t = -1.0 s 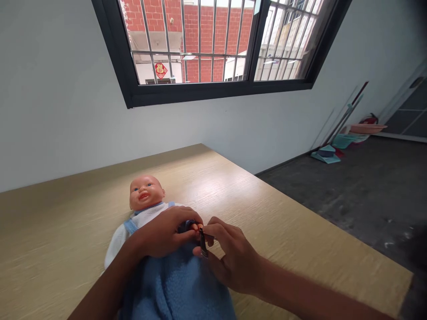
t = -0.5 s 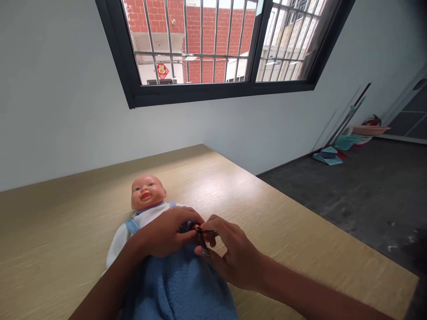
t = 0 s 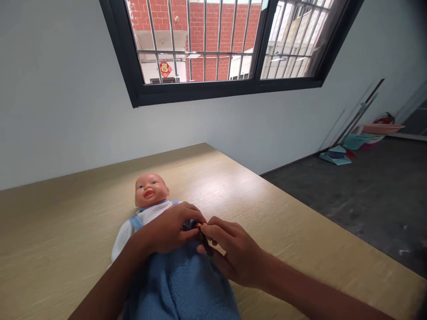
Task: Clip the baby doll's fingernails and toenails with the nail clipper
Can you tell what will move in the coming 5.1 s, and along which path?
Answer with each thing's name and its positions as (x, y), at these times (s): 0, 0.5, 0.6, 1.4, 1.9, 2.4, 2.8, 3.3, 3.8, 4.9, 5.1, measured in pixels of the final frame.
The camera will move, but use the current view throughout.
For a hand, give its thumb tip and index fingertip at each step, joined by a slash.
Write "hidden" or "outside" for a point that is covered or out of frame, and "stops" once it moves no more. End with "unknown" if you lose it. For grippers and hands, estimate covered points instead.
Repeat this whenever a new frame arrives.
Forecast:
metal nail clipper: (205, 241) (221, 216) (221, 221) (214, 254) outside outside outside outside outside outside outside
left hand: (202, 232)/(209, 231) (187, 268)/(197, 225) (192, 304)/(191, 247) outside/(185, 300) outside/(166, 300) outside outside/(177, 318) outside/(182, 311) outside/(181, 312) outside/(176, 308) outside/(176, 307)
right hand: (203, 245)/(204, 242) (213, 224)/(217, 215) (213, 229)/(217, 221) (207, 270)/(210, 254) outside outside outside outside outside outside outside

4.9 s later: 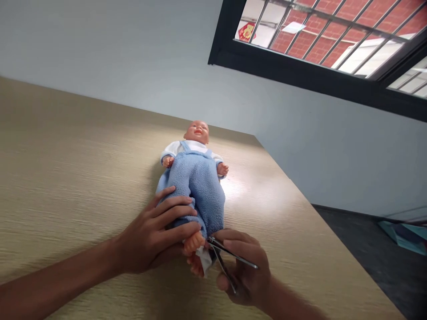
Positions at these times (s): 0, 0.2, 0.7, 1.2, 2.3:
metal nail clipper: (225, 259) (219, 274) (208, 269) (203, 262) (200, 264)
right hand: (224, 282)/(226, 246) (217, 288)/(220, 275) (216, 267)/(202, 258) (208, 266)/(201, 279) (207, 269)/(198, 282)

